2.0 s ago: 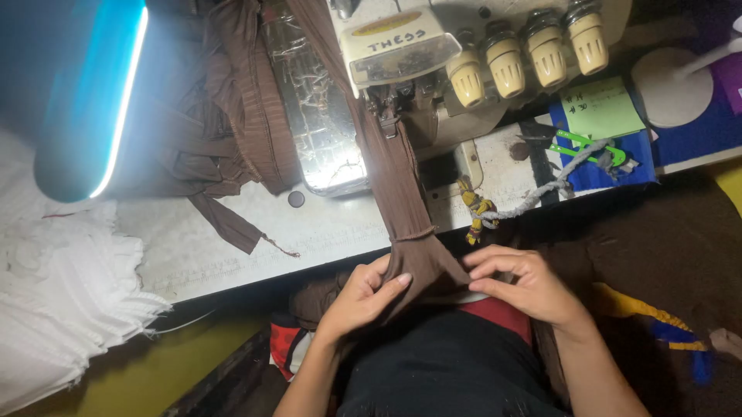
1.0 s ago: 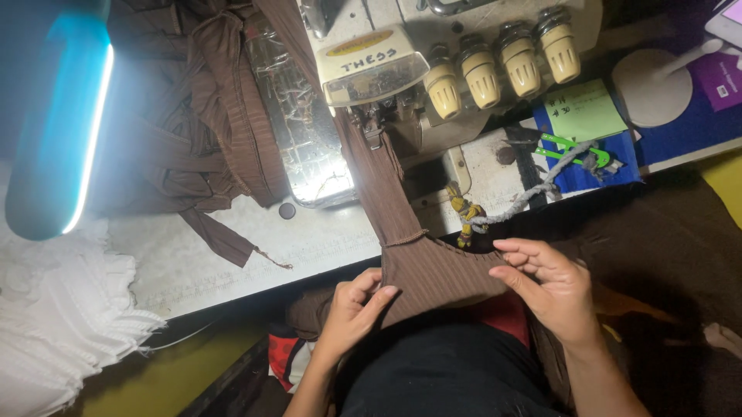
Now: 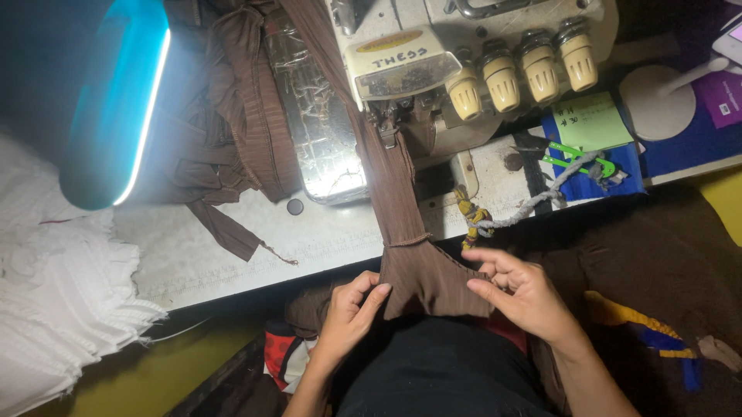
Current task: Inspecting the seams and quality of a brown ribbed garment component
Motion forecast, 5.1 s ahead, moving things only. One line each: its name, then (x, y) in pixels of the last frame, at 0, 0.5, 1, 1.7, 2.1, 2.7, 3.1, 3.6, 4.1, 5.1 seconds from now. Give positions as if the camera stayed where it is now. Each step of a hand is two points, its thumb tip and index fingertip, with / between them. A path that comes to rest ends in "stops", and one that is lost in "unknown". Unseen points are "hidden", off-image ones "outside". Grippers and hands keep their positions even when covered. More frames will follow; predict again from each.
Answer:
brown ribbed garment: (422, 273) (417, 293) (406, 241) (346, 175) (334, 152) (331, 165) (319, 179) (335, 173) (355, 177) (327, 143)
left hand: (385, 286)/(388, 294) (367, 312)/(362, 274) (354, 270)/(362, 239) (292, 147)/(303, 128) (255, 64)/(234, 88) (220, 140)/(203, 114) (353, 222)/(341, 227) (280, 120)/(279, 143) (342, 133)/(336, 85) (394, 319)/(398, 304)
right hand: (471, 287)/(464, 255) (482, 333)/(469, 303) (465, 290)/(452, 274) (409, 213)/(399, 193) (394, 180)/(377, 161) (394, 188)/(357, 192) (418, 195)/(350, 209) (363, 213)/(357, 197) (376, 219)/(371, 193) (516, 184)/(528, 167)

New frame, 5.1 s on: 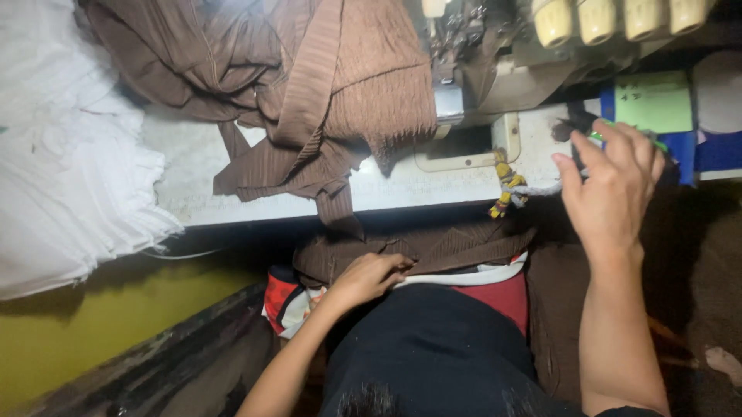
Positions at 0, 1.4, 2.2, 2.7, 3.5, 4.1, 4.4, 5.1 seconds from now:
green thread snips: (620, 137) (547, 176) (615, 132) stops
brown ribbed fabric strip: (406, 249) (433, 213) (478, 208) (478, 213) (418, 124) (415, 138) (415, 138) (413, 155)
left hand: (403, 278)/(409, 265) (414, 228)/(430, 182) (421, 301)/(457, 291) (472, 297)/(477, 286) (274, 49)/outside (415, 123)/(407, 114) (394, 131)/(401, 111) (381, 150)/(413, 137)
right hand: (558, 155)/(575, 137) (532, 161)/(542, 160) (470, 209)/(471, 194) (478, 218)/(477, 211) (428, 170)/(444, 137) (428, 159)/(418, 150) (425, 151)/(417, 144) (436, 153)/(418, 159)

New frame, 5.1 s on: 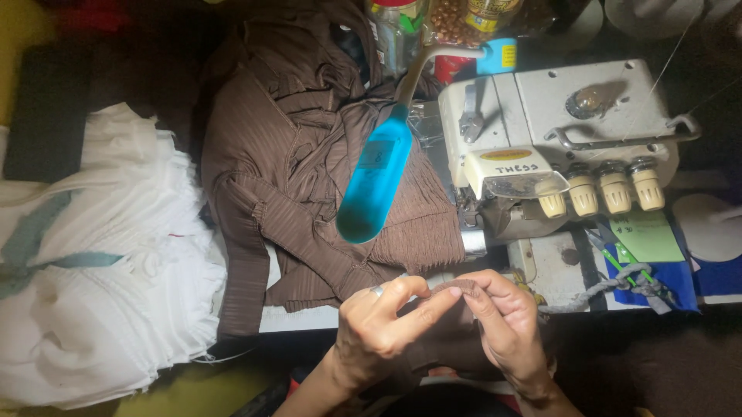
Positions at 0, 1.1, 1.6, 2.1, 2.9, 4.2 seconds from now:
brown ribbed garment: (415, 226) (419, 234) (416, 228) (413, 211) (408, 213) (424, 224)
brown ribbed fabric strip: (452, 295) (438, 241) (437, 245) hidden hidden hidden
left hand: (433, 301)/(456, 290) (412, 240)/(432, 221) (403, 165)/(425, 153) (452, 242)/(429, 249) (459, 263)/(474, 233) (462, 287)/(463, 285)
right hand: (468, 288)/(453, 290) (451, 216)/(456, 221) (472, 256)/(450, 216) (466, 244)/(458, 220) (482, 278)/(488, 280) (466, 302)/(463, 270)

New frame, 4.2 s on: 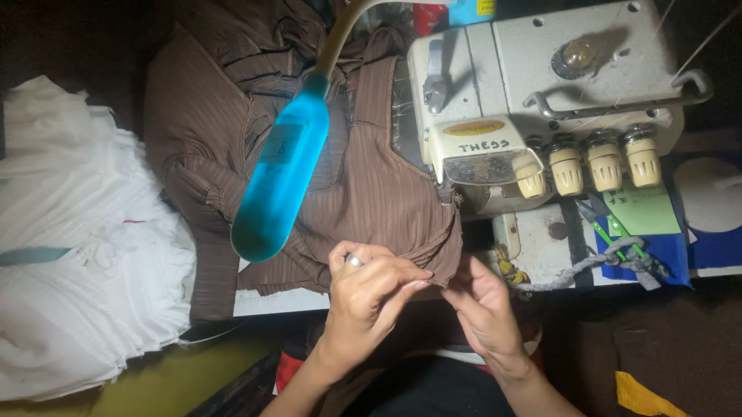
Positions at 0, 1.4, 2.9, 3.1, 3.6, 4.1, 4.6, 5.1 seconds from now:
brown ribbed garment: (388, 208) (396, 212) (397, 220) (399, 219) (401, 212) (398, 199) (392, 171) (385, 171)
left hand: (425, 282)/(427, 279) (446, 284)/(429, 279) (443, 325)/(457, 299) (445, 321)/(456, 297) (413, 326)/(429, 306) (416, 258)/(424, 247) (409, 206)/(420, 193) (425, 256)/(439, 230)
right hand: (440, 289)/(438, 254) (457, 287)/(447, 291) (466, 287)/(455, 304) (466, 289)/(451, 294) (453, 295)/(447, 308) (450, 295)/(461, 314) (446, 250)/(448, 285) (453, 221)/(446, 250)

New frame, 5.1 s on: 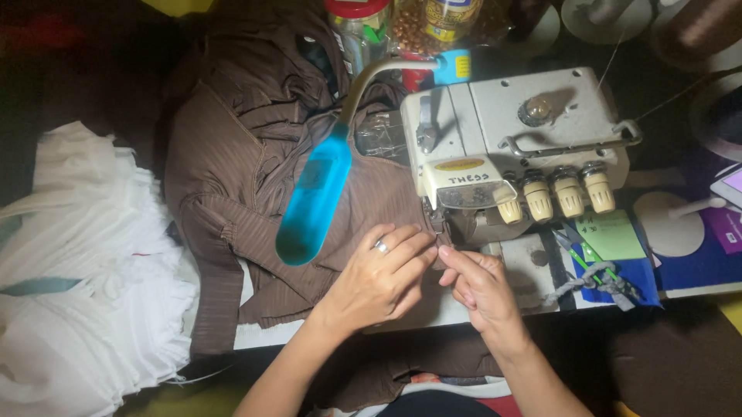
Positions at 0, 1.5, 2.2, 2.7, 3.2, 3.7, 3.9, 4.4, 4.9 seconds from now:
brown ribbed garment: (383, 206) (359, 245) (382, 241) (383, 248) (393, 283) (351, 312) stops
brown ribbed fabric strip: hidden hidden hidden hidden hidden (395, 387) (378, 389) (387, 382) (457, 380)
left hand: (424, 277)/(436, 253) (415, 259)/(409, 240) (456, 286)/(443, 235) (445, 292)/(442, 243) (365, 389)/(369, 365) outside (226, 406)/(232, 404) outside/(354, 375) outside
right hand: (446, 249)/(441, 276) (415, 293)/(409, 290) (468, 314)/(464, 318) (438, 325)/(445, 296) (410, 337)/(405, 314) (412, 400)/(404, 382) outside/(379, 366) (411, 376)/(421, 383) (654, 358)/(651, 361)

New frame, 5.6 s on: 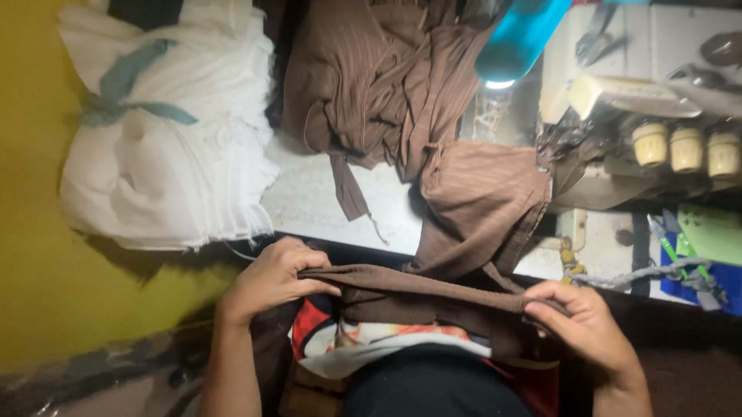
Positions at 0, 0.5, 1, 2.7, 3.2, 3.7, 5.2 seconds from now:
brown ribbed garment: (478, 191) (478, 191) (478, 191) (503, 203) (495, 209) (488, 215) (486, 209)
brown ribbed fabric strip: (423, 287) (473, 259) (457, 228) (498, 280) (453, 14) (484, 128) (484, 128)
left hand: (338, 296)/(318, 281) (495, 277)/(470, 255) (452, 218)/(426, 211) (497, 302)/(493, 297) outside (499, 308)/(473, 297) (482, 291)/(507, 273)
right hand: (528, 309)/(524, 305) (475, 305)/(490, 237) (509, 235)/(502, 241) unknown

